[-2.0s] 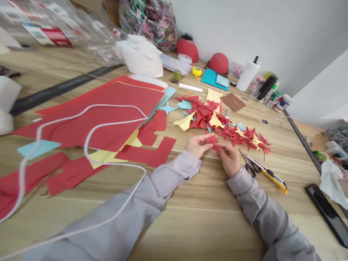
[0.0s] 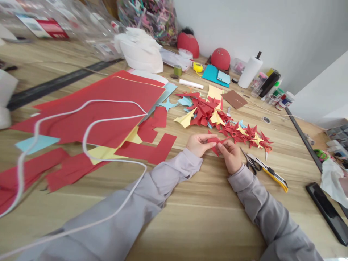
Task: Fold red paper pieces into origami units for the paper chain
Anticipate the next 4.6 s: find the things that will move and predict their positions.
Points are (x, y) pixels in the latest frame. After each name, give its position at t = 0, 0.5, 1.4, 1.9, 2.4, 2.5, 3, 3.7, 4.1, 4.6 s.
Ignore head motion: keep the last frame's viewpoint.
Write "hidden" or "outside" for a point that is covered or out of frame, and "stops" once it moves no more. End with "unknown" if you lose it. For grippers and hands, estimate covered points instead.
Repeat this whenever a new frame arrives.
red folded paper star: (216, 144) (216, 144) (216, 143) (216, 143) (215, 143) (215, 143) (215, 143) (216, 143) (217, 141) (224, 139)

